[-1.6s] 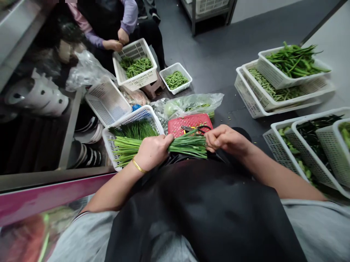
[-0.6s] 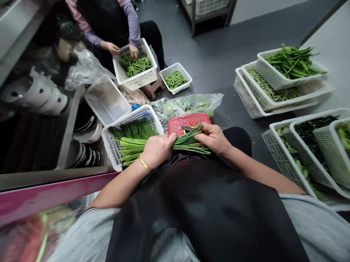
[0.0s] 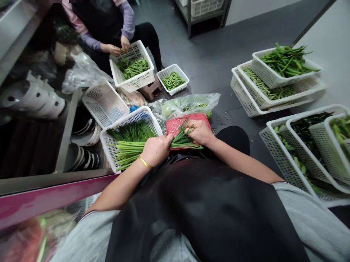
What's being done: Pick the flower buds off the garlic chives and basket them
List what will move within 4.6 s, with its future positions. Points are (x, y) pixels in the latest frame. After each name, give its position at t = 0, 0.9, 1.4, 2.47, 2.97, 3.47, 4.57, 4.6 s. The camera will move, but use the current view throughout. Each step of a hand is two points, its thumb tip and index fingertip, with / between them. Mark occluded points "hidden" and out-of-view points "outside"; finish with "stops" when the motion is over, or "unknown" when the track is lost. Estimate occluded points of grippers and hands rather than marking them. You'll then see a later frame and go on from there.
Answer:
bunch of trimmed garlic chives: (160, 147) (163, 149) (127, 109) (158, 95) (113, 132) (132, 143) (136, 142) (135, 142)
left hand: (167, 143)/(169, 141) (181, 152)/(166, 154) (137, 114)/(138, 118) (156, 102)/(154, 101) (117, 128)/(115, 129) (132, 135)/(131, 135) (136, 132)/(132, 135) (136, 132)/(132, 135)
right hand: (183, 130)/(184, 135) (192, 125)/(191, 128) (198, 130)/(197, 131) (187, 67)/(185, 71) (193, 113)/(193, 112) (164, 126)/(164, 128) (157, 125)/(159, 129) (163, 121)/(165, 126)

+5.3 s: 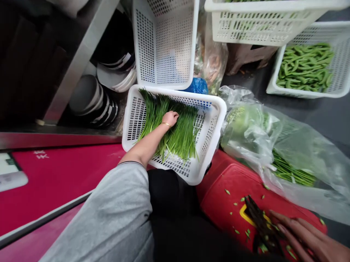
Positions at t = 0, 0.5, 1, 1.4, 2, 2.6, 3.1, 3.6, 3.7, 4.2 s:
left hand: (178, 117)/(180, 117) (176, 115)/(175, 113) (182, 116)/(182, 117) (180, 118)/(181, 118) (181, 124)/(182, 126) (181, 125)/(181, 126) (177, 124)/(177, 125) (185, 113)/(185, 113) stops

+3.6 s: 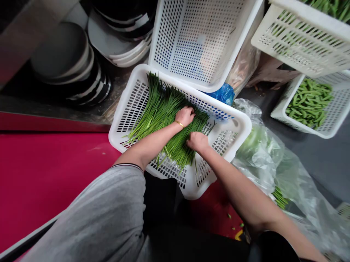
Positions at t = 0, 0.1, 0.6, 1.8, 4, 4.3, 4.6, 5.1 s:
bunch of garlic chives with flower buds: (279, 196) (279, 196) (279, 196) (279, 196) (279, 196) (279, 196) (286, 191) (281, 191)
left hand: (194, 115)/(193, 116) (194, 114)/(193, 114) (192, 112)/(193, 113) (196, 125)/(194, 127) (261, 194)/(252, 191) (260, 193)/(251, 190) (263, 186)/(280, 175) (256, 174)/(254, 172)
right hand: (189, 140)/(190, 142) (191, 139)/(192, 142) (203, 130)/(206, 127) (253, 134)/(255, 138) (263, 179)/(260, 176) (273, 181)/(263, 175) (279, 185)/(272, 177) (300, 192)/(301, 183)

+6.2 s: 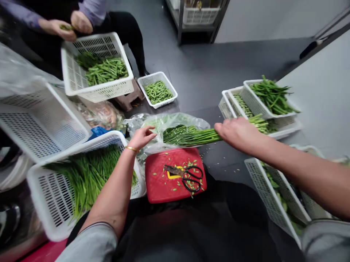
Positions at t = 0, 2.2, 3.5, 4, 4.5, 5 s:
bunch of garlic chives with flower buds: (200, 135) (168, 165) hidden (153, 164) (145, 186) (150, 209)
left hand: (157, 133)/(156, 128) (182, 198)/(177, 191) unknown
right hand: (222, 130)/(222, 132) (156, 215)/(158, 183) unknown

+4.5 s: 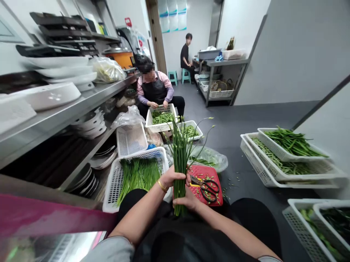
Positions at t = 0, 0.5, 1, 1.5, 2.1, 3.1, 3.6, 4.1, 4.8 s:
bunch of garlic chives with flower buds: (180, 166) (183, 170) (182, 169) (187, 169) (185, 172) (177, 177) (180, 175) (182, 175) (178, 175)
small handful of budded chive stalks: hidden hidden hidden (213, 166) (211, 171) (275, 183) (228, 171) (227, 172) (225, 173)
left hand: (184, 178)/(189, 173) (183, 188)/(195, 173) (186, 190)/(182, 188) (189, 193)/(188, 189) (186, 198)/(185, 193) (182, 195)/(182, 191) (185, 198)/(184, 194) (186, 198)/(184, 194) (184, 196)/(179, 198)
right hand: (170, 204)/(174, 199) (176, 209)/(175, 205) (208, 167)/(206, 156) (229, 156)/(225, 152) (226, 157)/(217, 157) (327, 145)/(310, 153) (227, 150)/(222, 152) unknown

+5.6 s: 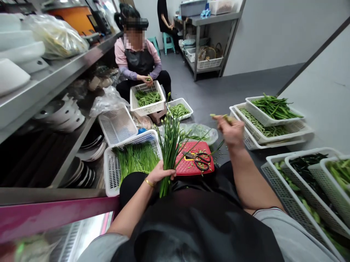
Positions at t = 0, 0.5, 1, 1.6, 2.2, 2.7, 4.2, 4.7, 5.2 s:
bunch of garlic chives with flower buds: (170, 154) (170, 153) (168, 154) (172, 157) (169, 156) (169, 157) (169, 159) (161, 157) (162, 155)
small handful of budded chive stalks: (220, 143) (209, 146) (222, 141) (255, 128) (200, 142) (254, 110) hidden (243, 106) (209, 120)
left hand: (177, 172)/(173, 171) (177, 172)/(172, 170) (174, 174)/(174, 168) (173, 177)/(176, 172) (170, 182)/(174, 174) (169, 180)/(170, 176) (168, 181)/(171, 176) (164, 174)/(168, 168) (167, 170)/(170, 164)
right hand: (219, 115)/(217, 121) (215, 114)/(206, 121) (222, 114)/(213, 121) (317, 86)/(291, 106) (194, 117)/(185, 119) (323, 49)/(293, 72) unknown

